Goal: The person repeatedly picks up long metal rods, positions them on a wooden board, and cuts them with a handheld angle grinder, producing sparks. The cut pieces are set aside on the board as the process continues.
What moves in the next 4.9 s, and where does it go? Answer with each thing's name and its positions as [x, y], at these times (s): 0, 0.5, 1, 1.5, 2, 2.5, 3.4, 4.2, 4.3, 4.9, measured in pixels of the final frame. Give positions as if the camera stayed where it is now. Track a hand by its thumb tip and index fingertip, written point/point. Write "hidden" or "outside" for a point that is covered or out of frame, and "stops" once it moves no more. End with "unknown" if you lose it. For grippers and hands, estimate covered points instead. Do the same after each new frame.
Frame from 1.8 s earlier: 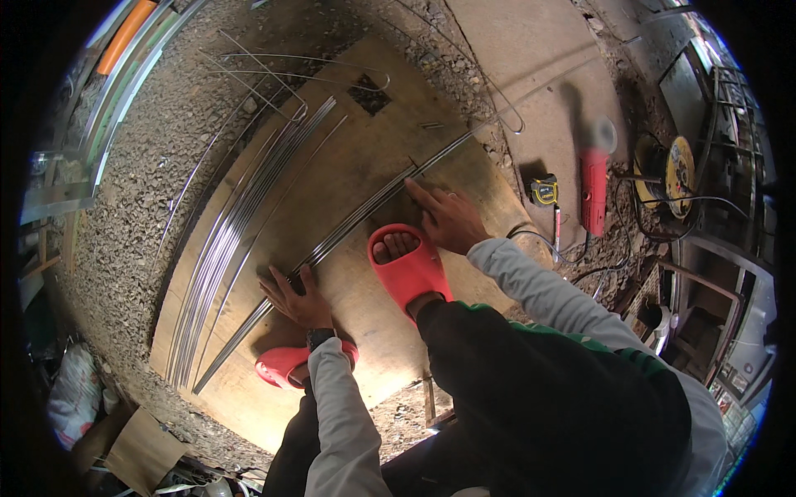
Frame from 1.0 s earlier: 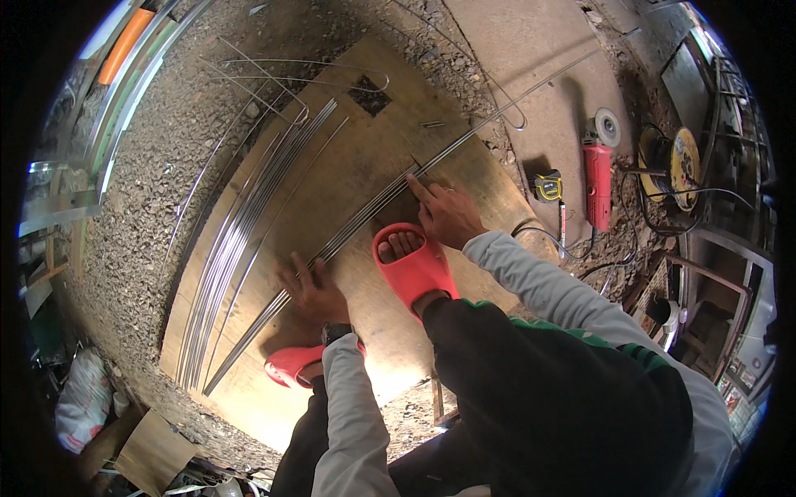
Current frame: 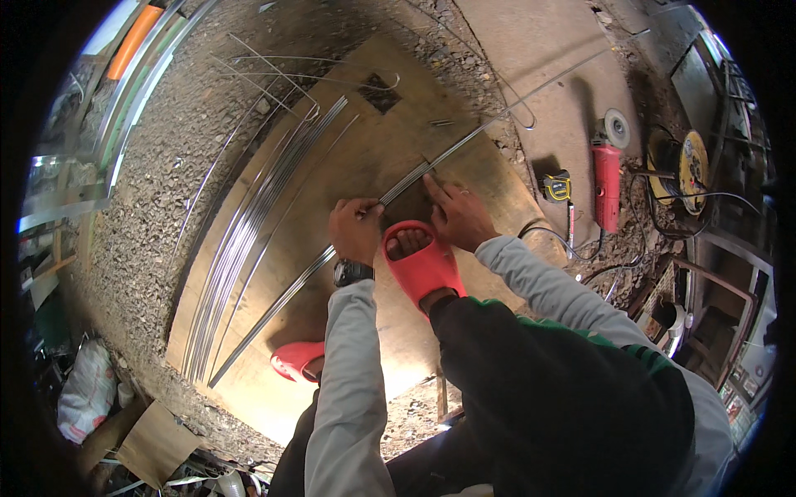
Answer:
red angle grinder: [608, 174] [608, 174] [608, 174] [608, 174] [624, 184] [613, 196] [534, 192] [523, 226] [524, 226] [517, 224]
small bunch of metal rods: [336, 246] [298, 289] [312, 279] [325, 304] [355, 269] [339, 276] [339, 276] [342, 272] stops
left hand: [377, 209]/[370, 203] [405, 196]/[391, 190] [384, 202]/[378, 206] [406, 247]/[394, 223] [403, 248]/[388, 223] [392, 254]/[378, 231] [526, 264]/[521, 219] [427, 205]/[421, 201] stops
right hand: [435, 210]/[425, 174] [453, 208]/[445, 176] [461, 221]/[456, 197] [607, 213]/[612, 206] [606, 206]/[630, 201] [600, 194]/[594, 194] [544, 147]/[523, 149] [506, 222]/[512, 179] [506, 221]/[512, 177] [499, 218]/[504, 176]

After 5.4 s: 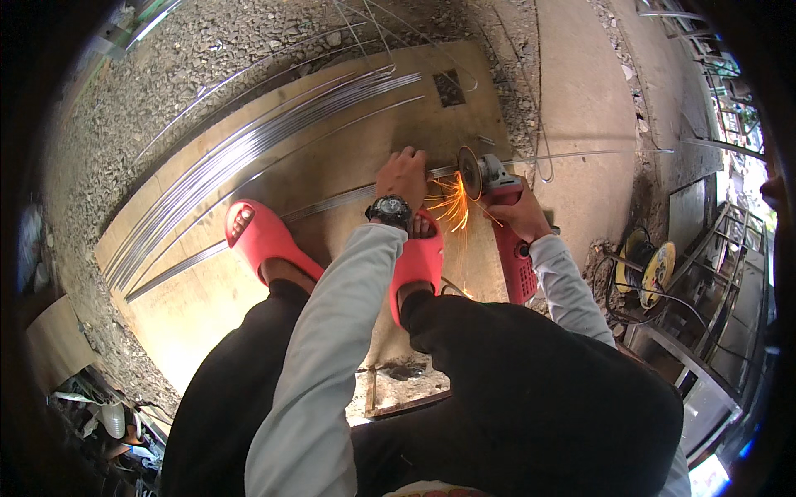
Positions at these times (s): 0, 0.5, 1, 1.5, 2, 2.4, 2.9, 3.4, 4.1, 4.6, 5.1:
red angle grinder: [507, 224] [507, 225] [507, 226] [504, 225] [533, 207] [567, 209] [562, 212] [583, 263] [581, 270] [567, 272] [567, 272]
small bunch of metal rods: [311, 209] [308, 210] [306, 210] [305, 210] [321, 205] [321, 205] [321, 205] [323, 195] [329, 189] [294, 166] hidden
left hand: [426, 172]/[422, 164] [429, 172]/[422, 165] [428, 172]/[422, 165] [423, 171]/[420, 163] [496, 231]/[493, 190] [524, 286]/[555, 230] [539, 267]/[522, 243] [367, 194]/[362, 176] [365, 190]/[369, 168] [298, 170]/[276, 124] [257, 154]/[225, 125]
right hand: [485, 211]/[500, 183] [484, 210]/[498, 185] [485, 212]/[500, 183] [480, 210]/[499, 180] [535, 178]/[520, 172] [567, 180]/[544, 174] [545, 200]/[541, 197] [576, 251]/[583, 251] [570, 265]/[591, 272] [561, 212]/[573, 200] [567, 173]/[562, 148]

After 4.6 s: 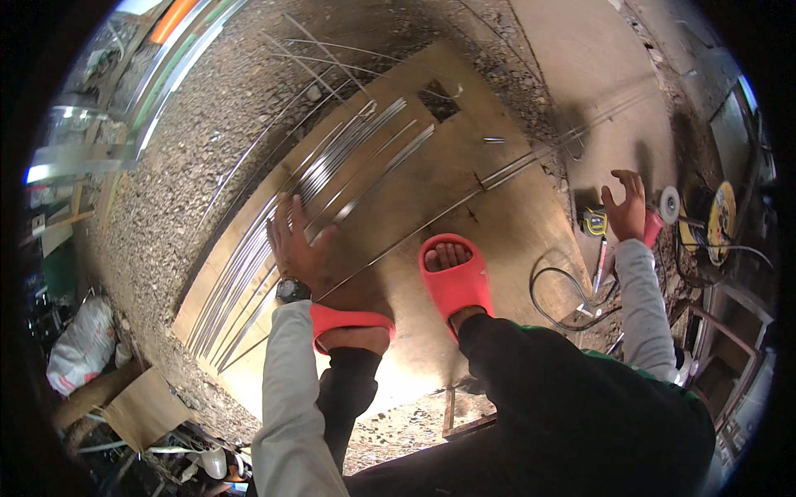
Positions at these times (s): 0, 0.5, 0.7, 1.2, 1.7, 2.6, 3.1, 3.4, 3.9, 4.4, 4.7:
large bundle of metal rods: [286, 211] [279, 225] [281, 218] [276, 215] [269, 202] [264, 192] [264, 188] [266, 182] [268, 163] [263, 157] [243, 182]
few thin metal rods: [582, 128] [582, 128] [572, 124] [569, 122] [546, 118] [500, 128] [494, 128] [475, 140] [449, 140] [423, 160] [377, 180]
left hand: [334, 228]/[296, 195] [294, 222]/[255, 207] [305, 217]/[265, 196] [292, 216]/[267, 197] [278, 204]/[257, 192] [267, 188]/[259, 189] [271, 185]/[260, 188] [268, 175]/[260, 179] [276, 154]/[267, 162] [273, 150]/[263, 152] [245, 171]/[238, 165]
right hand: [608, 189]/[617, 172] [604, 141]/[589, 115] [600, 130]/[592, 116] [601, 131]/[600, 129] [597, 122]/[592, 118] [570, 126]/[564, 119] [569, 126]/[563, 120] [569, 125]/[567, 122] [570, 121]/[570, 119] [567, 128]/[560, 123] [513, 155]/[506, 148]

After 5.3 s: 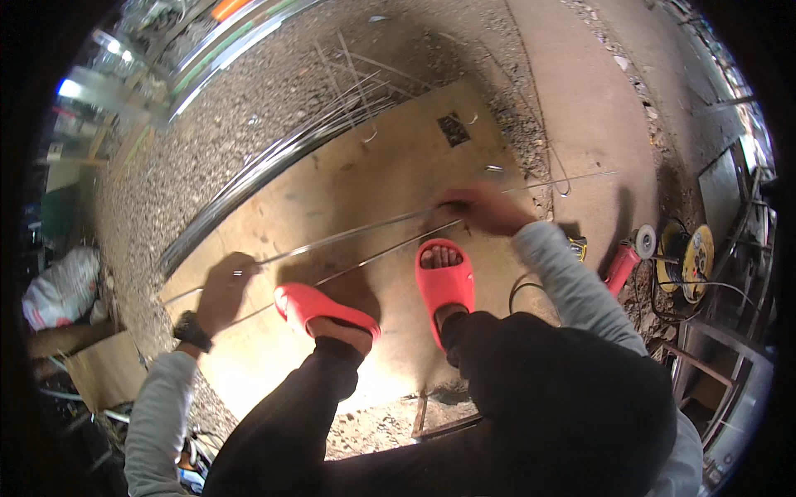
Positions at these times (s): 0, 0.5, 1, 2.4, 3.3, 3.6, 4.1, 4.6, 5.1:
few thin metal rods: [398, 220] [343, 234] [320, 257] [320, 269] [329, 266] [317, 273] stops
left hand: [255, 269]/[256, 266] [253, 273]/[255, 268] [246, 296]/[238, 293] [268, 297]/[240, 307] [260, 307]/[236, 311] [260, 304]/[233, 315] stops
right hand: [448, 215]/[441, 204] [537, 179]/[538, 180] [482, 191]/[482, 186] [457, 203]/[459, 197] [440, 213]/[435, 208] [444, 209]/[439, 204] [448, 202]/[442, 197] [449, 201]/[443, 196] [445, 196]/[438, 191]

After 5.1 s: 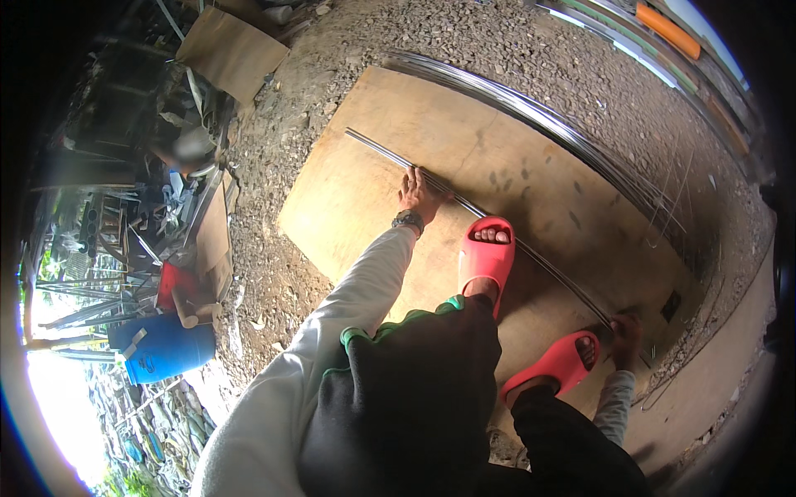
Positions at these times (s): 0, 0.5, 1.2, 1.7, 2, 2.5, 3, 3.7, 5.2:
few thin metal rods: [517, 242] [518, 241] [515, 243] [528, 248] [538, 257] [550, 266] [533, 251] [539, 249] [583, 289]
left hand: [452, 195]/[417, 167] [453, 196]/[416, 167] [450, 193]/[413, 166] [436, 189]/[407, 160] [435, 186]/[409, 157] [439, 186]/[414, 157] [466, 194]/[434, 165] [467, 190]/[434, 157] [579, 256]/[583, 247]
right hand: [614, 326]/[616, 319] [613, 327]/[614, 320] [609, 329]/[610, 322] [604, 324]/[608, 318] [602, 327]/[605, 323] [629, 365]/[635, 358] [642, 381]/[646, 376] [647, 376]/[650, 369] [603, 319]/[605, 316]

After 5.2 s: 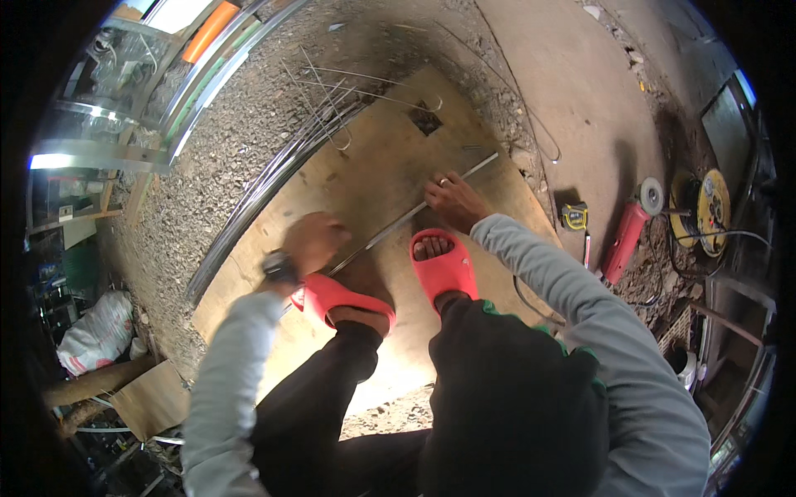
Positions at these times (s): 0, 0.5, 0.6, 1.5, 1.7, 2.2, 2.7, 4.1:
red angle grinder: [628, 234] [628, 234] [628, 234] [622, 191] [588, 179] [552, 168] [561, 180] [537, 214]
few thin metal rods: [367, 246] [390, 228] [392, 224] [370, 233] stops
left hand: [340, 240]/[340, 228] [433, 207]/[415, 196] [432, 206]/[413, 196] [605, 270]/[590, 212] [572, 249]/[584, 217] [536, 238]/[559, 201] [560, 242]/[561, 210] [447, 196]/[445, 189]
right hand: [435, 204]/[435, 200] [492, 195]/[487, 178] [590, 193]/[612, 182] [625, 185]/[619, 180] [616, 142]/[579, 129] [562, 126]/[543, 130] [562, 139]/[553, 143] [519, 214]/[520, 180]

